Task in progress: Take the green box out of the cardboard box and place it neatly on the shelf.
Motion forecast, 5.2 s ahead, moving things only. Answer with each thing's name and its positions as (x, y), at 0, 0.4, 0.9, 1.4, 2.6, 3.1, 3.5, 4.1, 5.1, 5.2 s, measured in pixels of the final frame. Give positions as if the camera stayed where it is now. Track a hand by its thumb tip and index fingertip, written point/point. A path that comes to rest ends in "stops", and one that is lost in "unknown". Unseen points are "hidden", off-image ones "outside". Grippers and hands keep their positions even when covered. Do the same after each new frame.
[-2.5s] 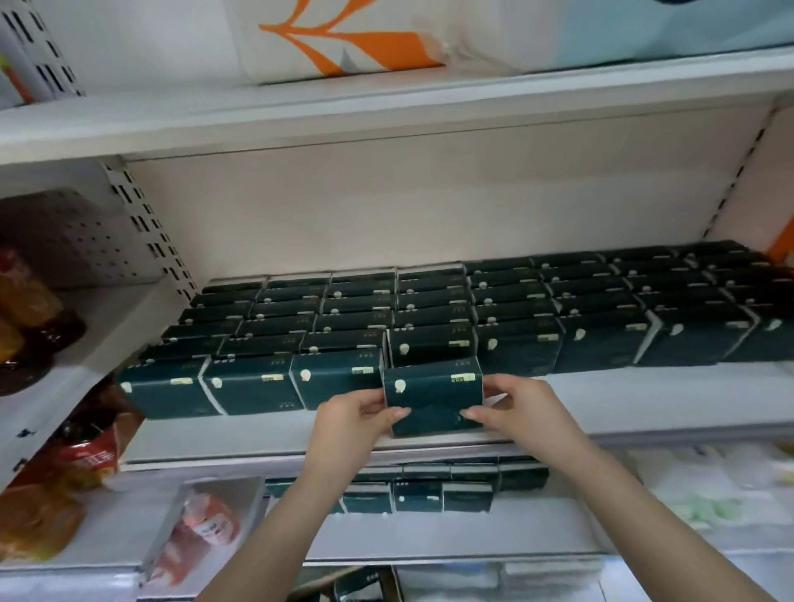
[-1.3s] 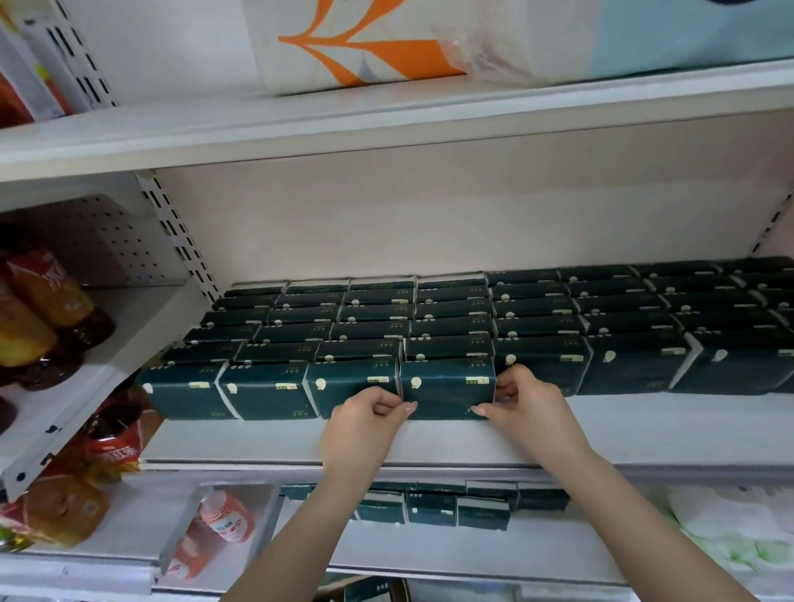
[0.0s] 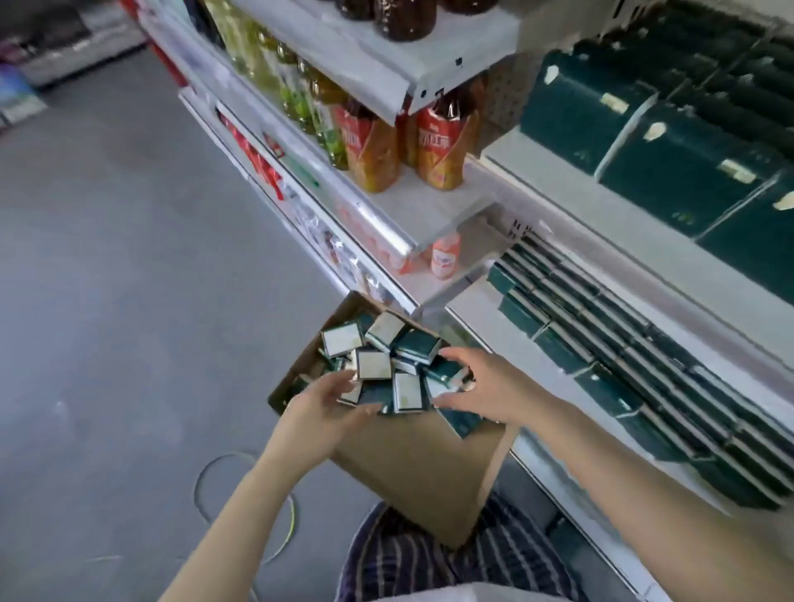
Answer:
dark green tissue pack: (450, 371) (450, 371) (466, 388) (467, 397) (466, 377) outside outside outside outside outside
left hand: (382, 404)/(359, 372) (400, 419)/(381, 395) (454, 424)/(438, 408) (444, 418)/(430, 401) (436, 371)/(434, 362) (756, 464)/(731, 413) outside outside outside outside
right hand: (431, 398)/(437, 346) (446, 409)/(458, 373) (481, 422)/(492, 412) (486, 420)/(490, 417) (479, 393)/(485, 382) outside outside outside outside outside

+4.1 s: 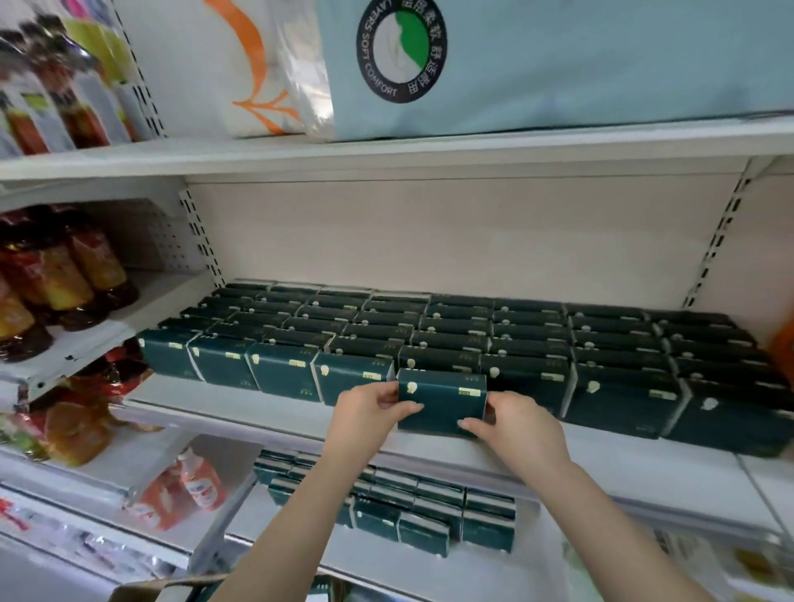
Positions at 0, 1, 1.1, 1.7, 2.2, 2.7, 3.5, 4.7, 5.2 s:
dark green tissue pack: (442, 401) (432, 392) stops
left hand: (418, 405)/(400, 388) (420, 396)/(388, 396) (418, 395)/(387, 401) (292, 436)/(263, 386) outside outside outside outside outside
right hand: (458, 415)/(481, 417) (462, 404)/(499, 424) (470, 404)/(507, 423) (331, 424)/(332, 346) (143, 595)/(145, 503) outside/(127, 588) outside outside outside/(33, 598)

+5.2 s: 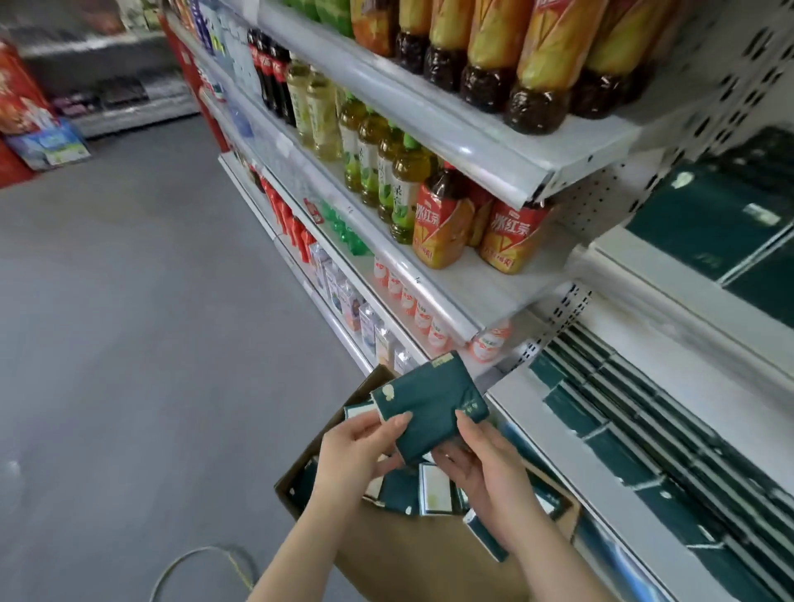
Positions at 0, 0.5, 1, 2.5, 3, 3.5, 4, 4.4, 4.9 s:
dark green tissue pack: (429, 405) (602, 452) outside hidden outside outside outside stops
left hand: (413, 422)/(408, 419) (571, 441)/(563, 418) outside unknown
right hand: (455, 419)/(442, 406) (687, 495)/(646, 451) outside unknown

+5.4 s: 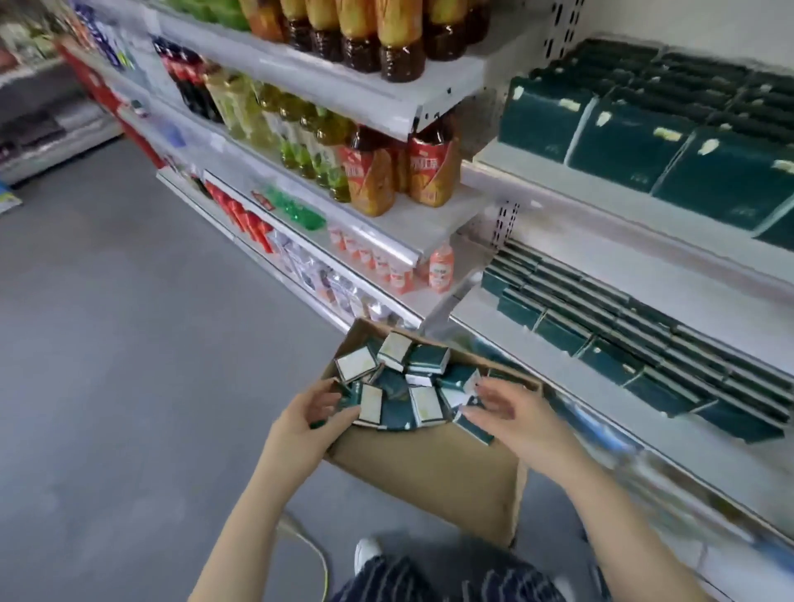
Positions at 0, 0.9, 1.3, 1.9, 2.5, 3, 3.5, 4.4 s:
dark green tissue pack: (368, 405) (368, 405) (360, 410) (372, 404) (333, 341) (378, 392) outside outside
left hand: (357, 410)/(337, 382) (328, 385)/(328, 398) (349, 386)/(350, 407) (340, 376)/(340, 388) (316, 335)/(322, 348) (358, 378)/(369, 388) outside/(682, 593) outside
right hand: (458, 411)/(468, 378) (339, 410)/(364, 393) (347, 437)/(372, 403) (369, 411)/(378, 408) (335, 343)/(347, 351) (387, 402)/(399, 402) outside outside

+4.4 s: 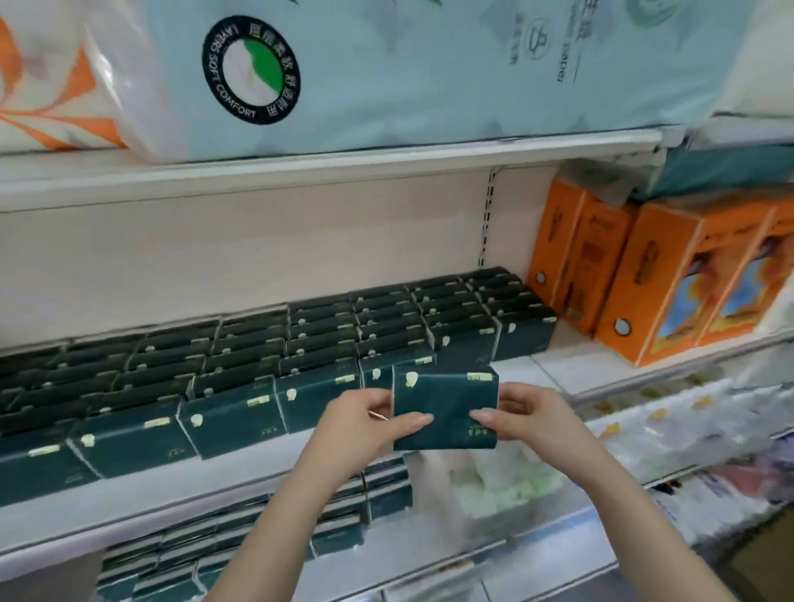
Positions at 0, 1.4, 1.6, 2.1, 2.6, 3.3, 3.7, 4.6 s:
dark green tissue pack: (444, 407) (455, 361) (455, 362) (465, 351) stops
left hand: (431, 415)/(419, 413) (449, 368)/(412, 391) (449, 369)/(416, 390) (437, 416)/(379, 364) outside unknown
right hand: (471, 415)/(469, 398) (476, 362)/(500, 359) (477, 365)/(497, 362) (467, 401)/(458, 334) outside outside outside outside

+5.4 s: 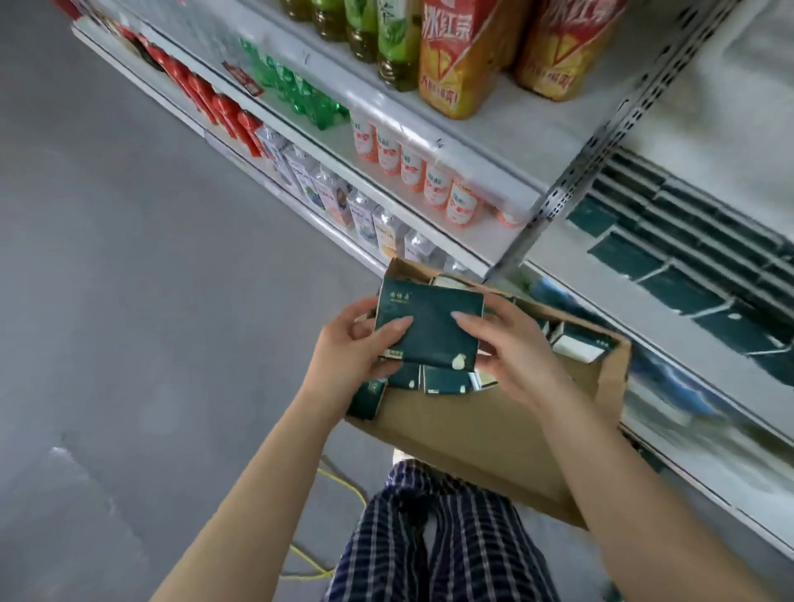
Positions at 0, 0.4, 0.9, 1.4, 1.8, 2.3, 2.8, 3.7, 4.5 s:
dark green tissue pack: (429, 324) (543, 475) outside outside hidden hidden hidden hidden hidden
left hand: (407, 318)/(386, 301) (635, 465)/(640, 335) outside unknown
right hand: (451, 318)/(455, 297) (604, 500)/(572, 418) outside unknown

